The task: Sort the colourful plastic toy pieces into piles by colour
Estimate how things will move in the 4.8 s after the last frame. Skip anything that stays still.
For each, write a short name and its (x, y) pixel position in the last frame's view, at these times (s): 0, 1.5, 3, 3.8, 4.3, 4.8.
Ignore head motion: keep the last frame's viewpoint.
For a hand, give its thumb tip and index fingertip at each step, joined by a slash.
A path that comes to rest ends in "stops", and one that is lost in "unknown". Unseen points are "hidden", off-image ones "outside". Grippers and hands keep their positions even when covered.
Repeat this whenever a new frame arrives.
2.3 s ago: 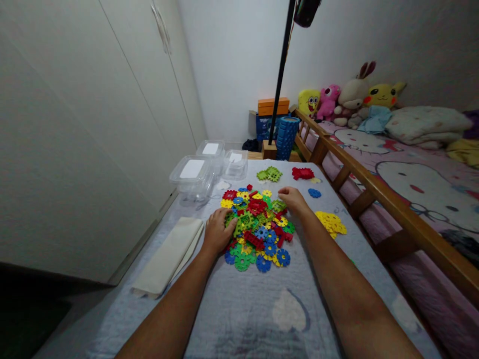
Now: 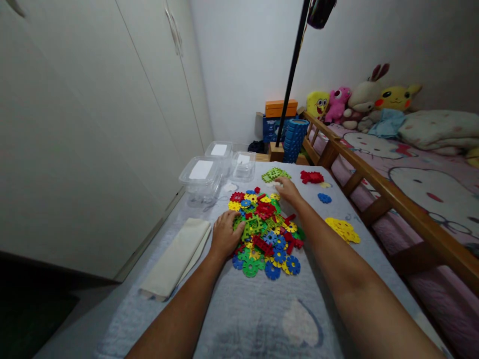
yellow flower disc: (275, 196) (336, 225) hidden hidden hidden hidden
red stick piece: (290, 217) (290, 217) (292, 215) (315, 186) hidden hidden
right hand: (277, 188)/(272, 182) (343, 225)/(341, 225) (300, 219)/(297, 218) (321, 188)/(319, 187) (320, 198)/(321, 194) unknown

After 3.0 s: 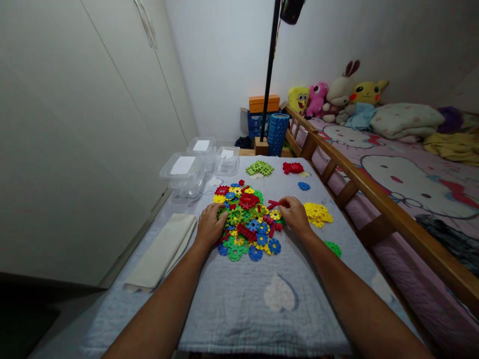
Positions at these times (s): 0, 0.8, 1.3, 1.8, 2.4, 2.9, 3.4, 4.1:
red stick piece: (274, 203) (296, 176) hidden hidden hidden hidden hidden hidden
right hand: (280, 206)/(278, 205) (301, 177)/(299, 176) (300, 187)/(301, 183) unknown

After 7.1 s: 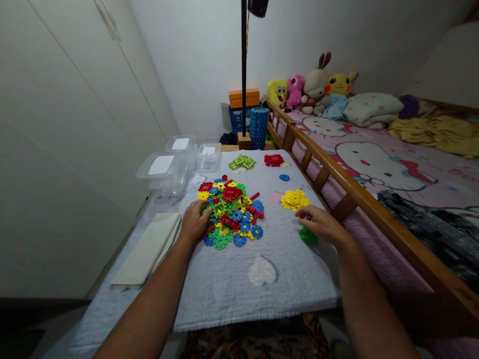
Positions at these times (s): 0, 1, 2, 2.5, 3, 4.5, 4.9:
blue flower disc: (257, 204) (258, 204) (288, 177) (282, 177) stops
red stick piece: (254, 195) (254, 195) (254, 195) (254, 195) (255, 195) (274, 163) (269, 162)
right hand: (299, 222)/(294, 219) (265, 206)/(263, 206) (290, 176)/(294, 175) (286, 175)/(287, 173) (262, 196)/(255, 192) (281, 168)/(276, 167) (268, 172)/(263, 173)

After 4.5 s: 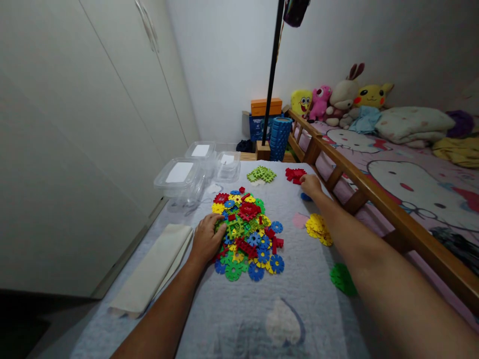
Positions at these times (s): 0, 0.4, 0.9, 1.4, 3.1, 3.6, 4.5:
red gear piece: (249, 211) (249, 211) (249, 211) (247, 212) (301, 178) (297, 177) (297, 177)
right hand: (304, 185)/(299, 183) (290, 189)/(285, 188) (256, 215)/(251, 213) (257, 218)/(252, 217) (309, 184)/(307, 183) (302, 184)/(298, 181) (269, 205)/(266, 205)

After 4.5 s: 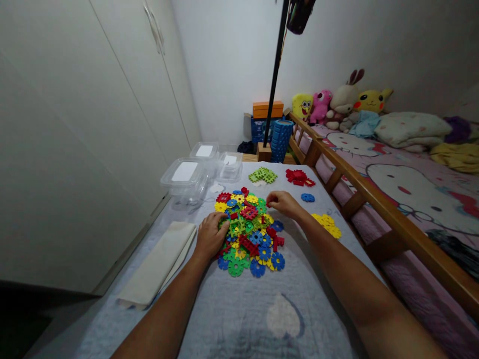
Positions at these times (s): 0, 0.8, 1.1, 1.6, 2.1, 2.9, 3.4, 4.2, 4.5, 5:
red stick piece: (268, 203) (310, 187) (318, 184) (311, 182) hidden hidden hidden hidden hidden hidden
red gear piece: (249, 212) (249, 212) (249, 212) (249, 212) (249, 212) (249, 212) (281, 186) (298, 179) stops

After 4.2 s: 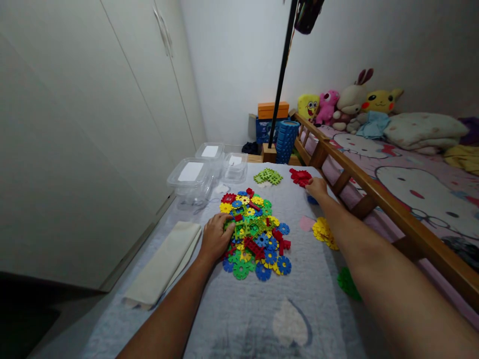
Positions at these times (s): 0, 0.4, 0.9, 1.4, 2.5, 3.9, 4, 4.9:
red stick piece: (254, 206) (254, 206) (255, 206) (263, 198) (318, 180) (317, 185) stops
small red connector piece: (249, 191) (249, 191) (249, 191) (249, 191) (249, 191) (262, 187) (268, 187) (311, 178)
right hand: (307, 186)/(305, 187) (308, 187)/(303, 185) (261, 210)/(258, 211) (270, 202)/(268, 201) (314, 183)/(313, 183) (262, 193)/(258, 189) (268, 193)/(264, 190) (310, 183)/(307, 178)

